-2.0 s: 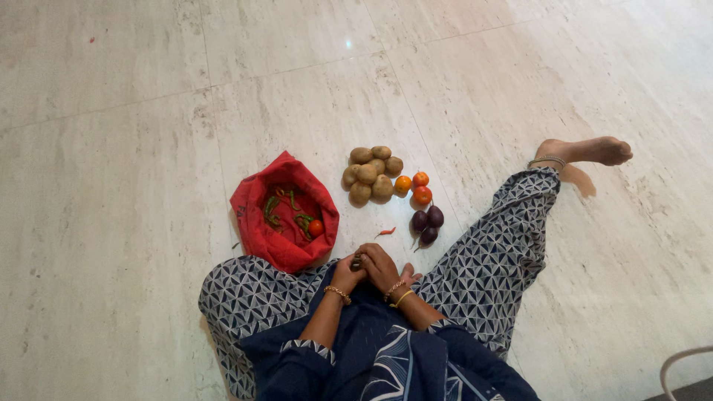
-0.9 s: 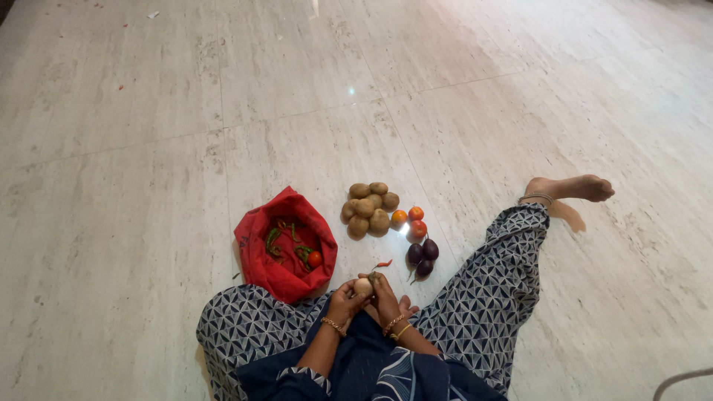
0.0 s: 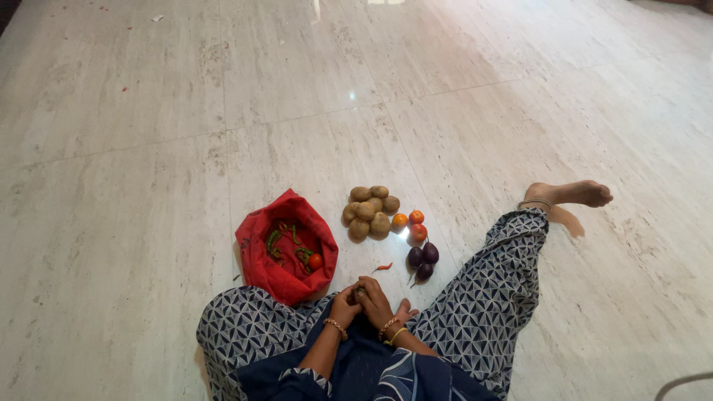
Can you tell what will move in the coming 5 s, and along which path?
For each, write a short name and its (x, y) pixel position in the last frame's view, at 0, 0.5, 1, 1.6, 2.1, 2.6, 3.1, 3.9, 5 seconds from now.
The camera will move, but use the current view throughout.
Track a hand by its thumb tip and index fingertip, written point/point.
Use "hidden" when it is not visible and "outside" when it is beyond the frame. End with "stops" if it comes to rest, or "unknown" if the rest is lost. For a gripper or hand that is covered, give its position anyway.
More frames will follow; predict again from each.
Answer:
small pink onion: (358, 294) (362, 289) (366, 285) (378, 243) (384, 243) (378, 243) stops
small dark patterned cloth: (362, 285) (361, 286) (374, 298) (371, 299) (370, 296) (369, 297) (404, 282) (399, 276) (377, 287)
left hand: (370, 299)/(366, 278) (367, 291)/(364, 275) (369, 294)/(363, 276) (377, 250)/(378, 235) (380, 253)/(383, 234) (373, 262)/(377, 233) (371, 332)/(358, 333) (381, 374)/(383, 365) (302, 259)/(302, 250)
right hand: (360, 291)/(356, 283) (359, 288)/(356, 278) (378, 282)/(370, 278) (376, 291)/(372, 289) (373, 288)/(370, 288) (372, 288)/(368, 286) (410, 275)/(409, 273) (403, 271)/(403, 269) (381, 277)/(379, 274)

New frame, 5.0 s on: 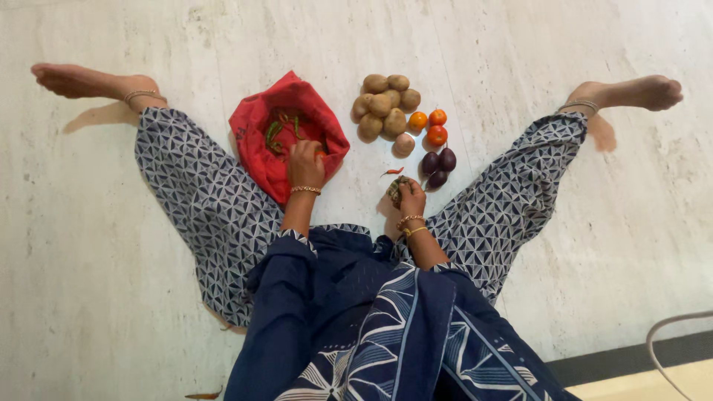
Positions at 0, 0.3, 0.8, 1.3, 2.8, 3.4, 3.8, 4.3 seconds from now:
small dark patterned cloth: (397, 190) (393, 190) (383, 190) (376, 191) (379, 190) (376, 197) (376, 187) (380, 188)
red tomato: hidden hidden (349, 180) (366, 190) stops
left hand: (319, 155)/(320, 145) (321, 165)/(325, 155) (344, 180)/(339, 176) (373, 199)/(368, 186) (369, 202)/(367, 190) (371, 205)/(370, 192) (368, 198)/(366, 187) (369, 201)/(365, 188)
right hand: (402, 180)/(400, 177) (397, 180)/(395, 177) (386, 184)/(384, 174) (379, 192)/(375, 183) (383, 192)/(379, 184) (383, 195)/(375, 188) (380, 190)/(376, 183) (380, 191)/(380, 180)

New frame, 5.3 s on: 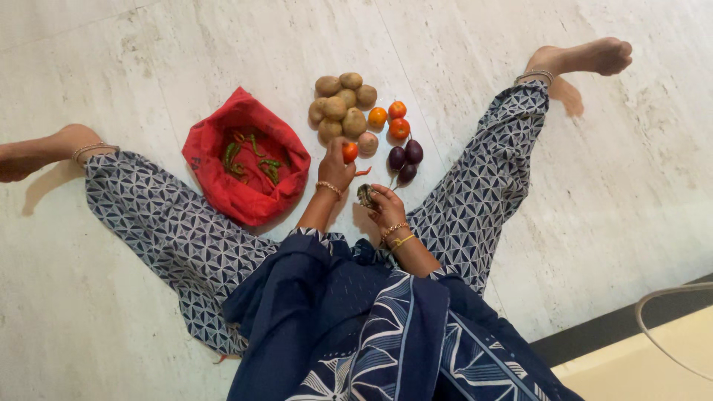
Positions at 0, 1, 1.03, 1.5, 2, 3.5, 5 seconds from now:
small dark patterned cloth: (365, 196) (360, 196) (359, 197) (358, 199) (355, 198) (355, 197) (379, 180)
red tomato: (349, 151) (394, 139) stops
green chili: hidden hidden hidden hidden (287, 162) (342, 198) (359, 178)
left hand: (352, 162)/(345, 144) (267, 146)/(260, 122) (265, 153)/(259, 130) (276, 169)/(278, 161) (289, 167)/(282, 163) (344, 199)/(345, 198) (348, 191)/(329, 176)
right hand: (373, 194)/(373, 187) (364, 197)/(364, 189) (364, 197)/(364, 189) (362, 199)/(361, 190) (357, 198)/(357, 189) (351, 198)/(350, 191) (383, 174)/(382, 170)

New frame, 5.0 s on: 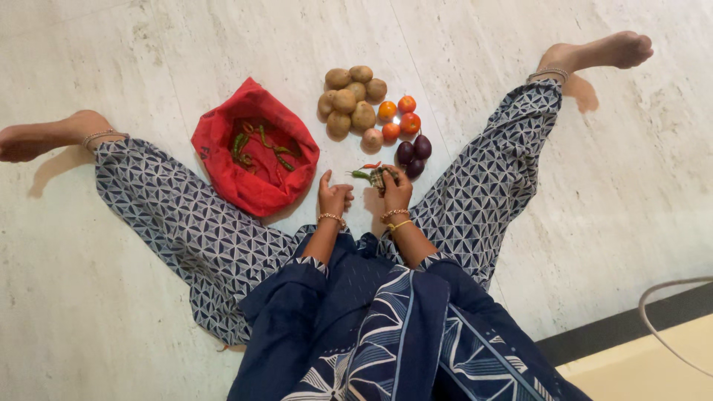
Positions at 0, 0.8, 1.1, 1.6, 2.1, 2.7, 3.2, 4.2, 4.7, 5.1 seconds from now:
small dark patterned cloth: (381, 177) (510, 148) (566, 136) (570, 146) (486, 192) (421, 212) (412, 209) hidden hidden hidden
green chili: (361, 175) (378, 184) stops
left hand: (349, 188)/(330, 173) (362, 190)/(349, 176) (363, 192)/(363, 183) (366, 188)/(368, 180) (443, 196)/(447, 170) (397, 228)/(380, 237) (413, 234)/(410, 219) (385, 246)/(367, 239) (380, 249)/(364, 240) (375, 247)/(358, 243)
right hand: (385, 172)/(384, 167) (539, 117)/(542, 118) (557, 128)/(565, 136) (561, 143)/(579, 163) (484, 195)/(501, 206) (422, 214)/(436, 209) (417, 211)/(428, 210) (384, 241)/(386, 236) (380, 246)/(384, 237) (377, 232)/(376, 228)

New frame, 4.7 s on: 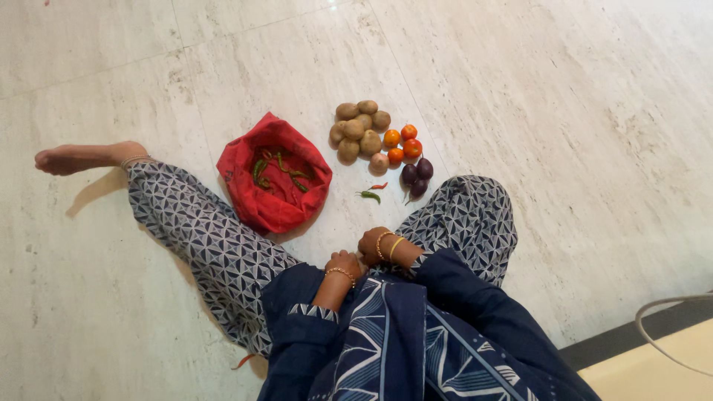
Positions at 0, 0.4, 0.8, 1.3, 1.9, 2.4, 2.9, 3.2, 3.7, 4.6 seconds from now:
small dark patterned cloth: hidden hidden (341, 230) (336, 237) (338, 235) (361, 216) (352, 227) (354, 220) (354, 219) (341, 229)
brown potato: hidden hidden hidden hidden (256, 206) (327, 235) (344, 235) (342, 228) (344, 228) (335, 226)
left hand: (366, 267)/(352, 260) (361, 263)/(346, 261) (285, 191)/(284, 187) (269, 215)/(250, 195) (269, 209)/(249, 205) (308, 223)/(334, 232) (335, 221)/(348, 231) (328, 218)/(347, 230) (326, 220)/(346, 233) (322, 218)/(339, 228)
right hand: (366, 262)/(370, 255) (363, 250)/(362, 246) (343, 232)/(339, 231) (340, 238)/(335, 235) (342, 237)/(337, 233) (366, 217)/(358, 212) (352, 231)/(347, 224) (354, 225)/(349, 215) (356, 221)/(349, 213) (346, 234)/(338, 224)

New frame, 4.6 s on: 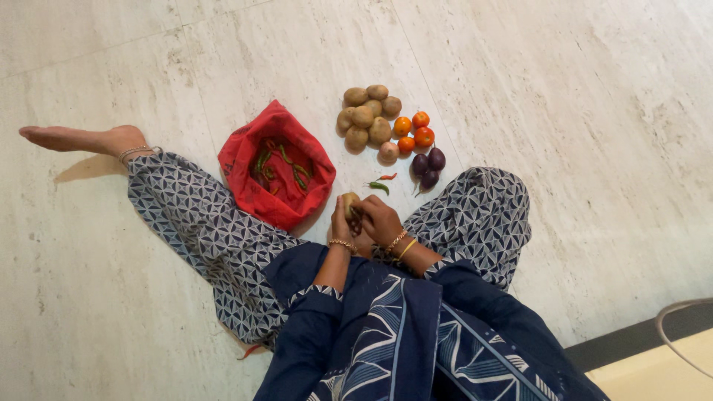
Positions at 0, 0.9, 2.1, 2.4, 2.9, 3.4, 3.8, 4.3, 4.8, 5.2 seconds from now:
small dark patterned cloth: (358, 211) (368, 200) (360, 211) (362, 206) (357, 211) (351, 215) (359, 209) (364, 201) (362, 202) (354, 212)
right hand: (363, 216)/(355, 205) (373, 202)/(365, 192) (366, 214)/(357, 204) (366, 207)/(359, 198) (363, 212)/(355, 203) (362, 216)/(353, 206) (365, 211)/(358, 201) (369, 202)/(364, 192) (365, 203)/(361, 195) (360, 215)/(356, 207)

